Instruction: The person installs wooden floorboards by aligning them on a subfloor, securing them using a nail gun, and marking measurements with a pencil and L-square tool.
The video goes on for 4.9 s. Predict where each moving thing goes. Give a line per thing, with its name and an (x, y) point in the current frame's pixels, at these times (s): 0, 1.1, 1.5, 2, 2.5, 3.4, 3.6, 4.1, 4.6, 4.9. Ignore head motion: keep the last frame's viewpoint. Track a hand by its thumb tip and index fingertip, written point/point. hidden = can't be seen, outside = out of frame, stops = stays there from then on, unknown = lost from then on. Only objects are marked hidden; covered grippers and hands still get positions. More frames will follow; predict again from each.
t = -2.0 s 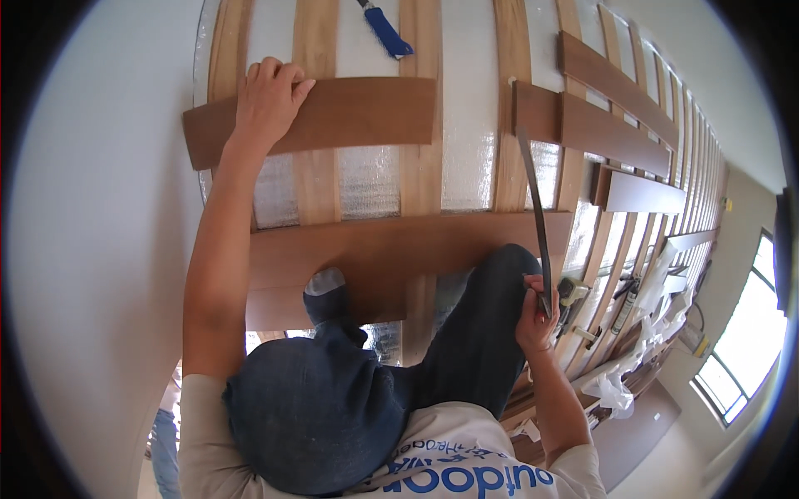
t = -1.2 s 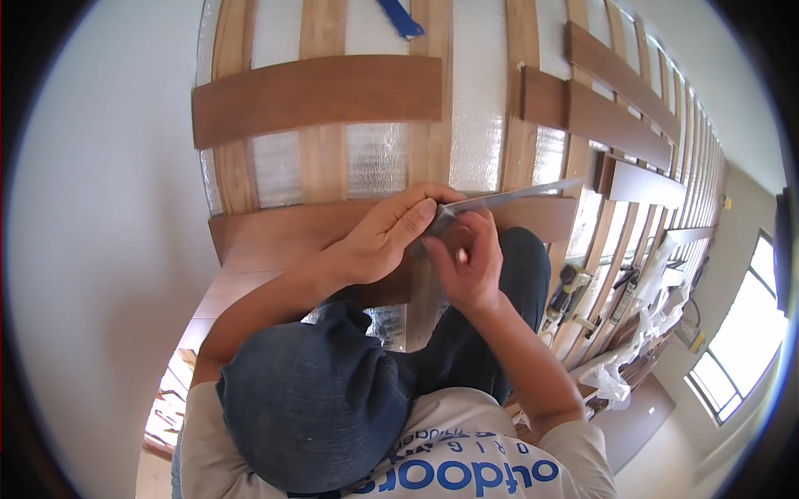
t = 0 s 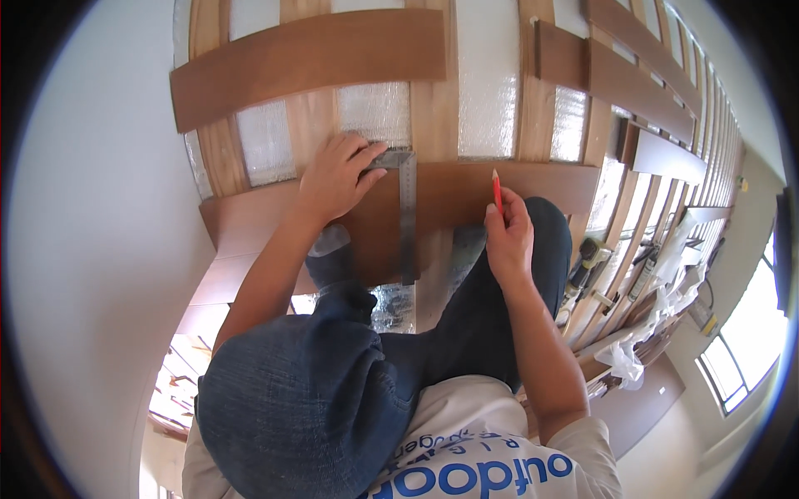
red pencil: (498, 196) (488, 195) (483, 202) (459, 199) (467, 193) stops
right hand: (489, 204)/(493, 191) (458, 211)/(485, 174) (473, 204)/(473, 187) (458, 212)/(458, 198) (468, 203)/(467, 188) stops

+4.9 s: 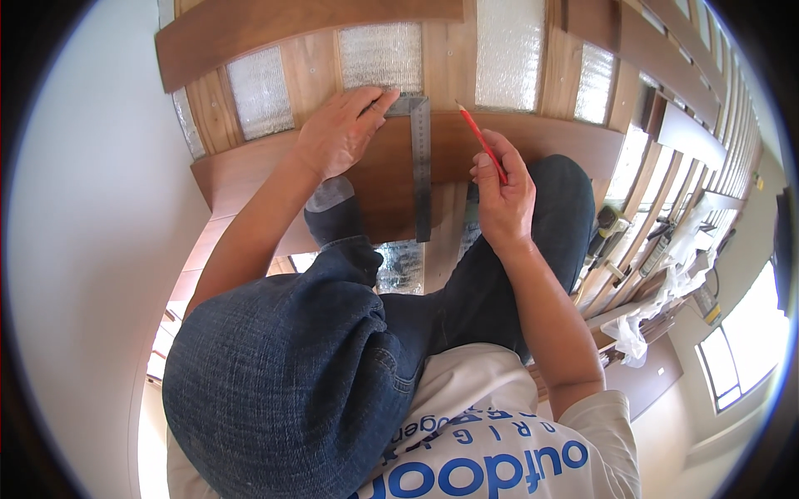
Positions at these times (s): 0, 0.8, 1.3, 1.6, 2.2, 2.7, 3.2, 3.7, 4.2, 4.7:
metal L-square: (421, 142) (421, 143) (421, 143) (422, 142) (420, 143) (421, 143) (406, 154) (436, 174) (440, 169) (420, 161)
red pencil: (482, 143) (468, 147) (440, 137) (438, 137) (434, 136) (436, 140) (622, 175) (595, 156) (594, 146) (594, 145)
right hand: (482, 157)/(484, 136) (474, 162)/(474, 139) (443, 181)/(446, 145) (436, 184)/(440, 147) (434, 187)/(438, 149) (436, 186)/(439, 150) (599, 187)/(608, 165) (580, 176)/(578, 156) (570, 170)/(571, 148) (571, 169)/(572, 147)

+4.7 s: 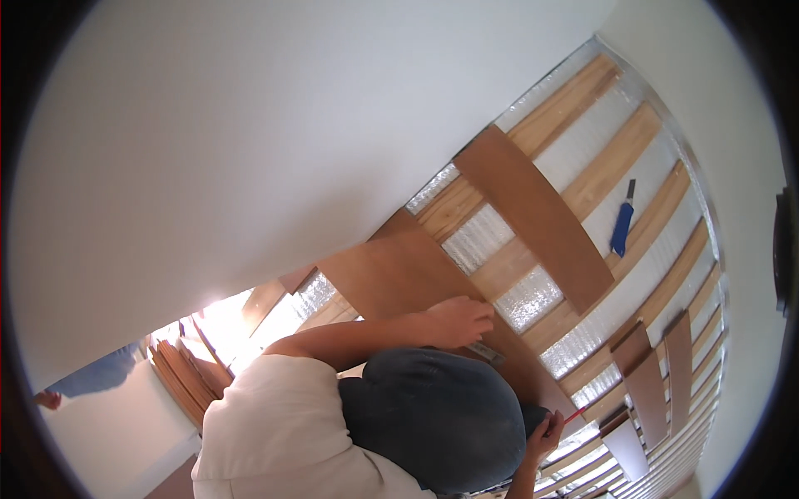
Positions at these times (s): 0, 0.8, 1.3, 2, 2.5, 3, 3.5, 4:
short brown floorboard: (539, 216) (539, 216) (525, 235) (474, 268) (486, 263) (479, 262) (564, 290) (537, 282)
left hand: (476, 340)/(484, 327) (504, 257)/(522, 235) (518, 274)/(562, 254) (504, 286)/(523, 266) (492, 269)/(515, 257) (491, 261)/(505, 230) (564, 301)/(570, 278) (526, 314)/(527, 301)
right hand: (548, 421)/(558, 410) (545, 421)/(554, 408) (544, 422)/(554, 410) (542, 422)/(554, 410) (540, 420)/(554, 410) (539, 419)/(553, 408) (545, 420)/(561, 409) (581, 370)/(582, 366)

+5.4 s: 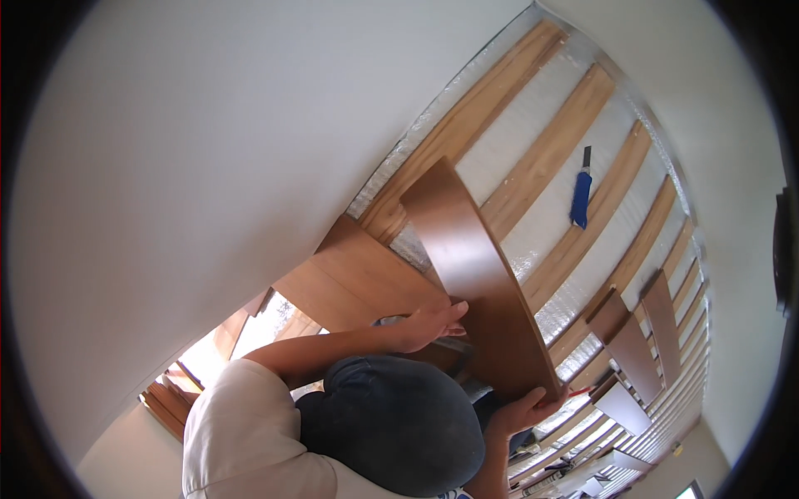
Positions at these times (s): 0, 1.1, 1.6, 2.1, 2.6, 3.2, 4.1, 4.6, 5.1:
short brown floorboard: (481, 281) (447, 244) (430, 251) (427, 249) (428, 254) (425, 250) (425, 254) hidden hidden
red pencil: (576, 393) (562, 404) stops
left hand: (465, 305)/(469, 312) (494, 250)/(460, 235) (471, 249)/(470, 237) (458, 242)/(467, 230) (456, 265)/(467, 230) stops
right hand: (545, 387)/(565, 384) (532, 409)/(550, 396) (531, 408)/(547, 394) (531, 408)/(548, 394) (532, 407)/(548, 393) (529, 408)/(544, 394) stops

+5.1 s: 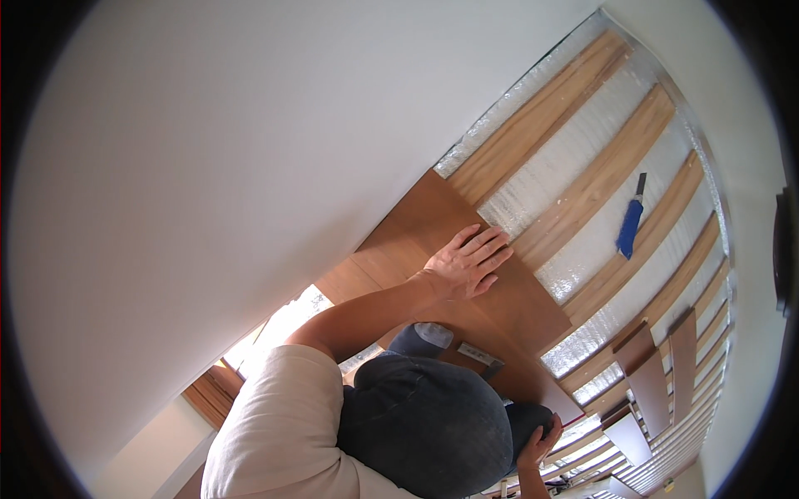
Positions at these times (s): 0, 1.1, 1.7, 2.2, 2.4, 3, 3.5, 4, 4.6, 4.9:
short brown floorboard: hidden (488, 279) (540, 297) (495, 264) (484, 260) (487, 274) stops
metal L-square: (492, 368) (492, 368) (492, 368) (492, 368) (492, 368) (492, 368) (505, 371) (548, 324) (549, 329) (550, 332)
red pencil: (571, 425) (568, 417) (573, 383) (576, 353) (571, 345) stops
right hand: (541, 427)/(556, 414) (536, 423)/(554, 412) (567, 401)/(574, 391) (554, 346)/(567, 343) (549, 338)/(561, 335) (544, 336)/(552, 337) (537, 335)/(545, 335) stops

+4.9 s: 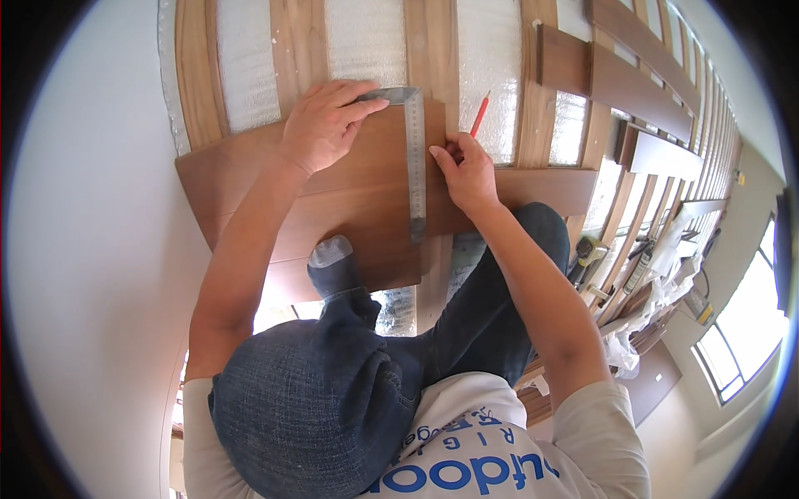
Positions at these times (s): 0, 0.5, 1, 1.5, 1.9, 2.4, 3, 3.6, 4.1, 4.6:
metal L-square: (416, 137) (425, 137) (431, 136) (434, 135) (428, 131) (426, 136) (429, 135) (429, 133) (430, 131) (431, 127)
red pencil: (479, 117) (479, 117) (481, 119) (498, 121) (493, 118) (500, 126) (436, 222) (427, 195) (422, 147) (420, 125)
left hand: (356, 113)/(380, 103) (353, 119)/(392, 101) (356, 121)/(398, 100) (397, 118)/(418, 104) (394, 122)/(414, 104) (379, 126)/(403, 106) (372, 119)/(396, 104) stops
right hand: (434, 149)/(446, 144) (447, 146)/(448, 139) (436, 154)/(447, 141) (460, 153)/(468, 139) (457, 148)/(466, 135) (466, 151)/(472, 130) (435, 232)/(436, 223) (426, 222)/(427, 204) (423, 181)/(421, 157) (413, 160)/(418, 137)

